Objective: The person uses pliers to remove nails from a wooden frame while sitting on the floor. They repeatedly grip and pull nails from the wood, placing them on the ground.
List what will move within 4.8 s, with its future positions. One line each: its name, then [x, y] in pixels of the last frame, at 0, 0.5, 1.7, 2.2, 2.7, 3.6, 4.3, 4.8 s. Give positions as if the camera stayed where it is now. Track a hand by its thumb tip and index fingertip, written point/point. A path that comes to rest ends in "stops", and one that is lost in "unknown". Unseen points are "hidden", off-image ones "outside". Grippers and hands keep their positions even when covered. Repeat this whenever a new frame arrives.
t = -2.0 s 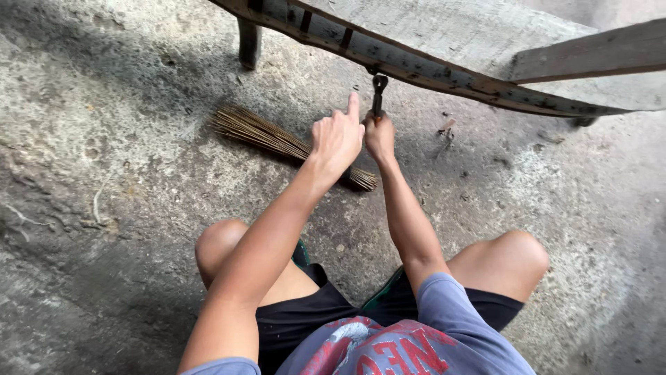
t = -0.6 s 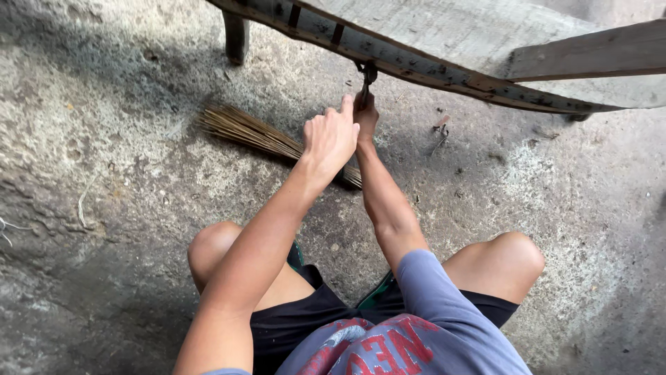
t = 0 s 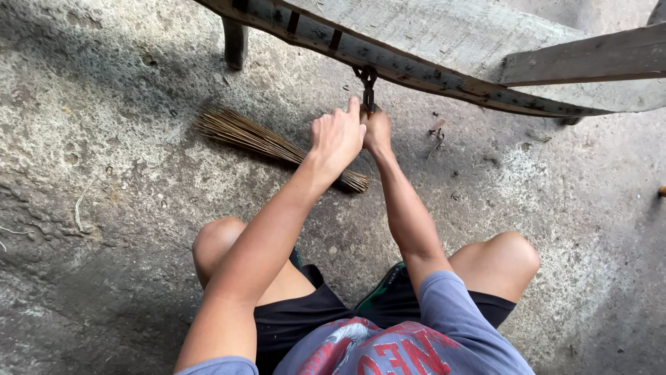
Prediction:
orange-handled pincer pliers: [368, 96] [375, 99] [422, 151] [454, 199] [488, 213] [431, 182] [463, 171] [518, 186]
short dark nailed strip: [359, 71] [369, 74] [429, 117] [427, 180] stops
left hand: [362, 130]/[350, 97] [357, 130]/[346, 100] [358, 127]/[346, 94] [354, 132]/[345, 113] [354, 140]/[345, 134] [346, 154]/[343, 145] [426, 182]/[416, 165] [386, 108]/[373, 83]
right hand: [360, 107]/[363, 117] [366, 116]/[365, 121] [414, 160]/[413, 167] [446, 202]/[442, 205] [481, 220]/[477, 228] [440, 190]/[441, 184] [456, 180]/[466, 173] [513, 195]/[511, 193]

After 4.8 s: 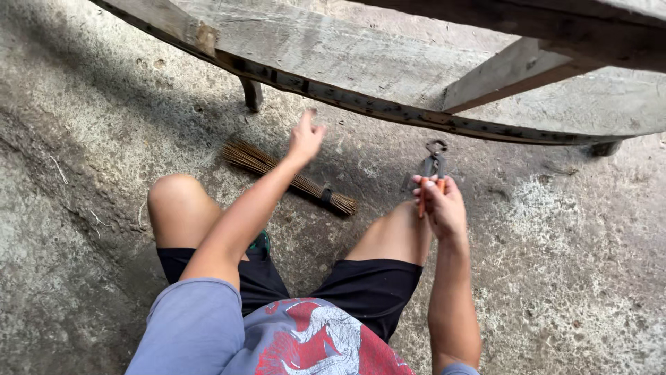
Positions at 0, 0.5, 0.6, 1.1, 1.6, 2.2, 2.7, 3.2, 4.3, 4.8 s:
orange-handled pincer pliers: [432, 173] [357, 204] [356, 204] [351, 201] [335, 174] [310, 150] [300, 129] [309, 131] stops
short dark nailed strip: [305, 85] [305, 109] [303, 109] [294, 110] [292, 114] [292, 101] [291, 108] [305, 117] [314, 121] [305, 118]
left hand: [323, 124]/[313, 109] [306, 102]/[309, 106] [305, 103]/[308, 109] [291, 119]/[298, 116] [286, 127]/[294, 119] [288, 106]/[289, 122] [290, 111]/[290, 122] [289, 108]/[290, 121] [263, 104]/[262, 102] [274, 109]/[276, 107]
right hand: [428, 181]/[429, 181] [351, 212]/[354, 214] [351, 214]/[355, 217] [345, 205]/[348, 210] [334, 182]/[334, 186] [307, 158]/[304, 167] [293, 137]/[299, 147] [300, 136]/[307, 141] [311, 145]/[316, 143] [307, 147]/[311, 153]

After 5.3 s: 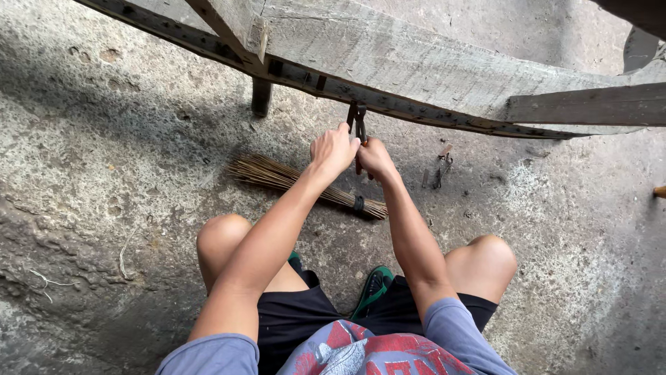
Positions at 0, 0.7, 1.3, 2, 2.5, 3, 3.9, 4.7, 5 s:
orange-handled pincer pliers: [361, 131] [360, 120] [361, 131] [354, 133] [360, 114] [356, 130] [363, 133] [360, 147] [357, 129]
short dark nailed strip: [352, 115] [348, 104] [349, 108] [342, 109] [344, 92] [341, 103] [341, 108] [345, 109] [338, 108]
left hand: [355, 140]/[343, 135] [341, 139]/[339, 131] [346, 137]/[341, 133] [346, 124]/[336, 119] [336, 124]/[327, 110] [339, 127]/[331, 117] [333, 130]/[330, 121] stops
right hand: [355, 145]/[354, 154] [351, 119]/[354, 124] [349, 144]/[353, 147] [344, 143]/[346, 153] [354, 120]/[356, 120] [348, 132]/[348, 136] [358, 138]/[359, 144] [352, 149]/[351, 152] [351, 137]/[352, 140]

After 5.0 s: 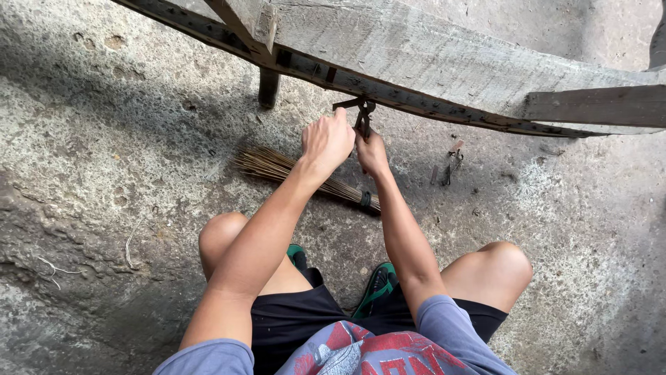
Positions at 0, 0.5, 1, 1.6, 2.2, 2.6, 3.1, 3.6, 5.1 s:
orange-handled pincer pliers: [363, 124] [361, 126] [365, 151] [468, 185] [487, 190] [455, 205] [459, 206] [473, 206] [451, 175]
short dark nailed strip: [347, 103] [352, 108] [355, 135] [462, 184] hidden hidden hidden hidden hidden
short dark nailed strip: [331, 74] [331, 74] [331, 74] [331, 74] [331, 74] [345, 86] [349, 99] [346, 113] [378, 101]
left hand: [343, 122]/[337, 121] [341, 121]/[337, 116] [338, 122]/[332, 114] [335, 124]/[326, 110] [331, 114]/[323, 96] [349, 86]/[347, 80] [342, 89]/[343, 94] [333, 117]/[338, 114] [379, 145]/[371, 153]
right hand: [356, 132]/[357, 135] [353, 131]/[350, 136] [363, 146]/[365, 148] [478, 195]/[479, 198] [482, 200]/[490, 198] [453, 217]/[456, 211] [456, 217]/[459, 212] [469, 210]/[467, 218] [450, 180]/[450, 194]

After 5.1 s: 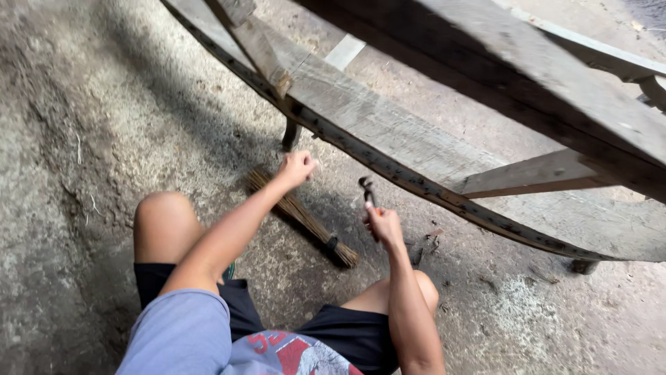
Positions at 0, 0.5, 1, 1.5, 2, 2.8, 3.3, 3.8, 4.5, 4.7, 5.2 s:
orange-handled pincer pliers: [369, 201] [353, 189] [328, 145] [326, 146] [336, 153] [337, 160] [340, 153] [336, 150] [330, 146] [332, 147] [340, 154]
short dark nailed strip: [315, 135] [315, 135] [315, 135] [321, 126] [336, 137] [336, 143] [336, 140] [329, 137] [321, 130] [323, 128] [332, 134]
left hand: [314, 159]/[307, 164] [283, 102]/[267, 85] [294, 102]/[277, 79] [291, 97]/[277, 79] [293, 101]/[272, 76] [298, 109]/[279, 92] [295, 103]/[277, 91] [296, 108]/[279, 94] [298, 113]/[287, 100] [299, 113]/[287, 99] [284, 114]/[267, 90]
right hand: [367, 203]/[369, 220] [349, 191]/[346, 202] [323, 148]/[321, 159] [321, 145]/[325, 154] [328, 154]/[329, 161] [333, 166]/[331, 170] [334, 158]/[333, 164] [330, 155]/[330, 165] [323, 147]/[319, 156] [326, 148]/[321, 159] [332, 155]/[334, 164]

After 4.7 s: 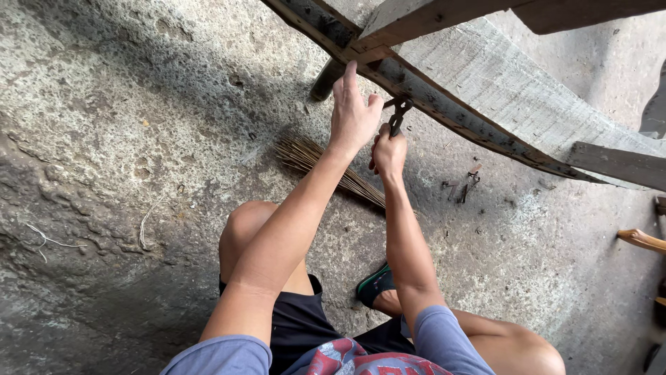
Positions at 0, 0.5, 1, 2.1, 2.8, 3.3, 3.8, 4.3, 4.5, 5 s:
orange-handled pincer pliers: [394, 125] [391, 121] [382, 129] [382, 133] [375, 161] [375, 133] [372, 129] [365, 123] [370, 115] [371, 123]
short dark nailed strip: [390, 103] [390, 100] [380, 102] [390, 107] [386, 102] [381, 103] [375, 100] [369, 100] [375, 95] [370, 102]
left hand: [373, 96]/[347, 63] [355, 100]/[327, 58] [346, 101]/[322, 60] [352, 105]/[334, 62] [352, 96]/[338, 60] [353, 105]/[335, 72] [355, 111]/[342, 77] [357, 112]/[342, 77] [357, 115]/[345, 76] [351, 110]/[341, 69]
right hand: [386, 127]/[377, 141] [382, 125]/[379, 132] [373, 134]/[368, 140] [373, 137]/[370, 144] [371, 153]/[363, 156] [368, 133]/[365, 141] [363, 134]/[363, 140] [357, 125]/[353, 132] [359, 118]/[356, 122] [368, 120]/[360, 125]

